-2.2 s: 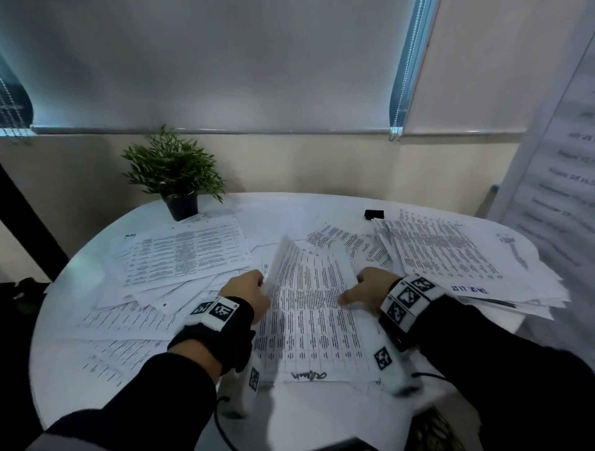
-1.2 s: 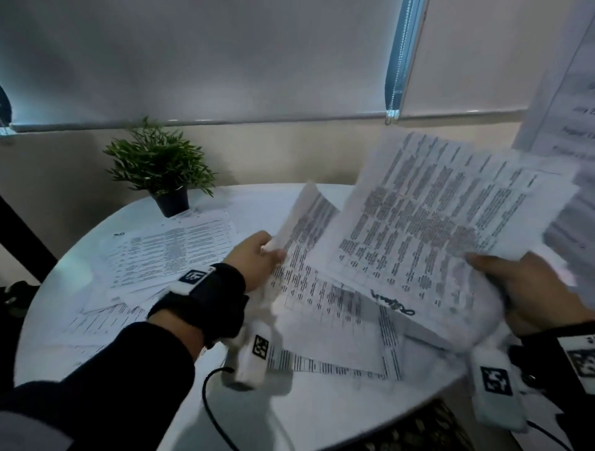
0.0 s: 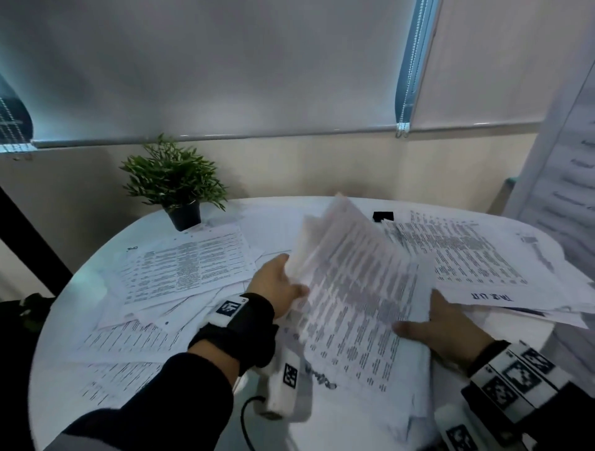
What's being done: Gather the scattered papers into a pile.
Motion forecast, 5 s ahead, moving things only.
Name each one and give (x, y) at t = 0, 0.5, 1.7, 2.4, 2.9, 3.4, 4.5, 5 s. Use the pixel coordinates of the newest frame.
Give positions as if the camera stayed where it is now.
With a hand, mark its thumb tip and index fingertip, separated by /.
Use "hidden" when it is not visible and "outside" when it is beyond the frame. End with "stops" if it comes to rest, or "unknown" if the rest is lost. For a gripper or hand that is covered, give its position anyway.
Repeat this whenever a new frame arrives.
printed sheets with black handwritten label: (358, 302) (332, 269) (445, 256) (402, 246) stops
printed table sheet: (186, 265) (186, 265) (195, 260) (204, 269) (291, 273) (278, 298) hidden hidden
printed table sheet: hidden hidden hidden hidden (175, 267) (186, 266) (294, 298) (276, 266)
left hand: (308, 282)/(286, 254) (300, 266)/(283, 258) (209, 288)/(209, 273) (217, 284)/(223, 285) (275, 272)/(271, 267) (163, 317)/(169, 298) (225, 344)/(250, 298) (256, 254)/(245, 202)
right hand: (381, 330)/(396, 289) (400, 291)/(402, 255) (457, 245)/(473, 221) (279, 316)/(281, 287) (332, 285)/(318, 271) (337, 284)/(318, 283) (331, 300)/(322, 278) (319, 240)/(297, 207)

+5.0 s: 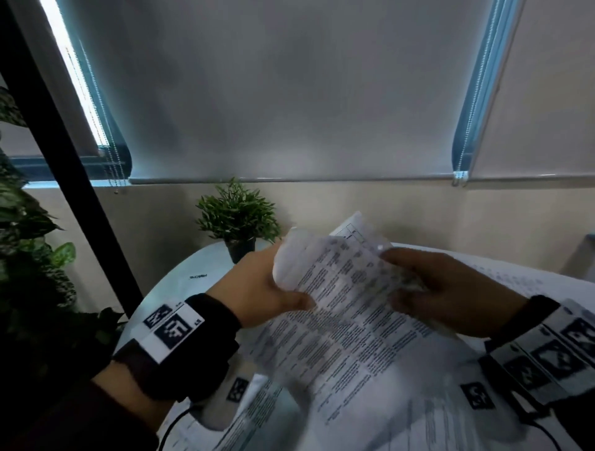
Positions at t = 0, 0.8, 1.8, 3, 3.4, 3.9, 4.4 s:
printed table sheet: (344, 321) (340, 320) (505, 313) (538, 314) (538, 314) (538, 314) hidden
printed table sheet: hidden hidden hidden (356, 223) (358, 256) (393, 270) (524, 322)
left hand: (320, 303)/(311, 251) (293, 322)/(291, 301) (292, 305)/(289, 292) (319, 212)/(323, 210) (305, 232)/(309, 217) (319, 266)/(316, 259) (306, 320)/(316, 298)
right hand: (382, 296)/(366, 264) (388, 369)/(385, 322) (476, 289)/(483, 271) (382, 335)/(389, 319) (398, 274)/(448, 227) (452, 307)/(447, 296) outside/(589, 334)

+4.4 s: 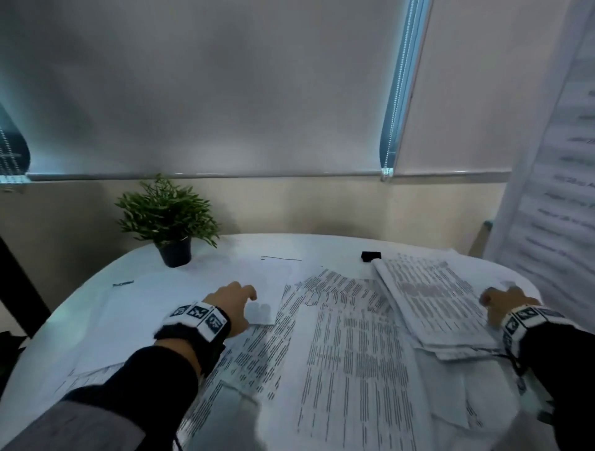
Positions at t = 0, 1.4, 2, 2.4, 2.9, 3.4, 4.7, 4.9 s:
printed table sheet: (237, 288) (228, 278) (310, 313) (302, 325) (296, 333) hidden hidden hidden
printed sheets with wide margin: hidden hidden (146, 307) (171, 303) (206, 232) (282, 347) (310, 295) (303, 281)
left hand: (245, 318)/(255, 295) (173, 219)/(186, 219) (210, 311)/(207, 281) (206, 329)/(208, 322) (163, 219)/(173, 213) (205, 310)/(205, 290) (266, 290)/(260, 276) (259, 268)/(253, 255)
right hand: (490, 318)/(481, 302) (289, 309)/(305, 264) (318, 305)/(347, 291) (345, 332)/(358, 307) (347, 327)/(328, 327) (350, 281)/(327, 322) (352, 309)/(343, 274) (351, 313)/(346, 294)

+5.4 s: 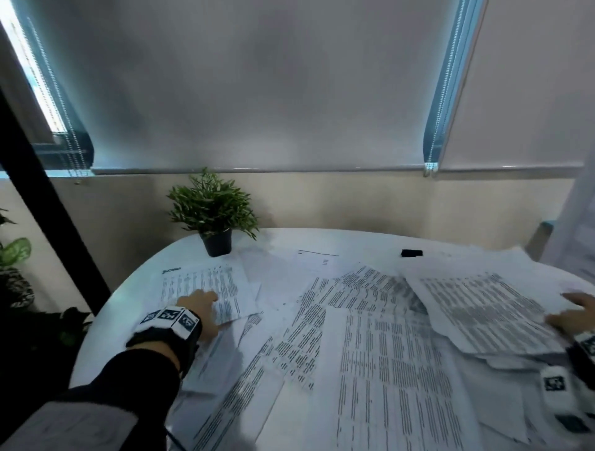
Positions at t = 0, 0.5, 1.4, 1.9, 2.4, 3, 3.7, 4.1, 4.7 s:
printed sheets with wide margin: (399, 293) (459, 313) stops
printed sheet headed ADMIN: (205, 290) (206, 307) (343, 365) (349, 362) hidden hidden hidden hidden hidden
few printed table sheets: hidden hidden (197, 330) (224, 239) (340, 351) (338, 351) hidden hidden hidden
printed table sheet: (237, 400) (237, 400) (237, 400) (237, 400) (237, 400) (217, 390) (328, 349) (362, 350) (381, 322)
left hand: (229, 322)/(217, 295) (244, 282)/(250, 281) (165, 352)/(125, 339) (148, 260)/(149, 260) (277, 319)/(269, 337) (228, 360)/(179, 329) (276, 303)/(271, 291) (324, 312)/(278, 274) (323, 286)/(311, 269)

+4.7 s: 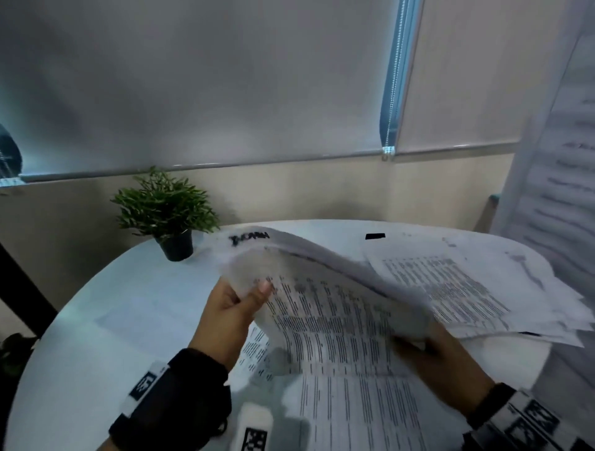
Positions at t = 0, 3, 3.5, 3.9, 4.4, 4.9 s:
printed table sheet: (330, 316) hidden (447, 285) stops
printed table sheet: (358, 409) (137, 414) (125, 401) (115, 390) (104, 377) hidden
printed table sheet: hidden (252, 259) (235, 326) (220, 386) outside outside
printed sheet marked IT: hidden (283, 372) (297, 324) (312, 305) (240, 349) (199, 406)
printed sheet marked TASK LIST: hidden hidden (307, 281) (307, 281) (307, 281) (316, 294)
left hand: (280, 283)/(270, 265) (118, 447)/(111, 407) unknown
right hand: (389, 339)/(385, 317) (302, 217)/(277, 213) (297, 318)/(338, 279) (336, 304)/(346, 269) (276, 316)/(263, 313) (314, 348)/(313, 315)

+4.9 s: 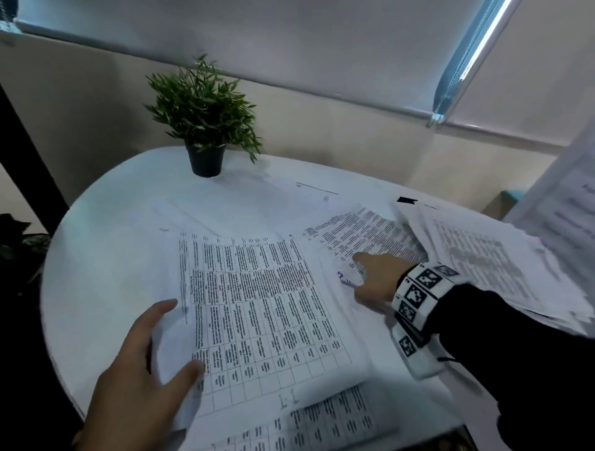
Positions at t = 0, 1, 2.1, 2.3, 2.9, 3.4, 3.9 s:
printed table sheet: (325, 418) (293, 431) (267, 435) (291, 430) hidden hidden hidden
printed sheet marked TASK LIST: (363, 242) (250, 318) hidden hidden hidden hidden hidden
printed table sheet: hidden (358, 241) (204, 322) (226, 320) (325, 154) (313, 228) (490, 222)
left hand: (206, 370)/(187, 309) (183, 356)/(189, 321) (149, 315)/(150, 304) (170, 352)/(123, 280) (269, 215)/(244, 168) (254, 244)/(263, 218) (329, 275)/(329, 270)
right hand: (358, 291)/(355, 261) (343, 284)/(348, 270) (251, 380)/(230, 366) (292, 317)/(306, 272) (380, 210)/(399, 174) (367, 278)/(365, 249) (551, 250)/(543, 252)

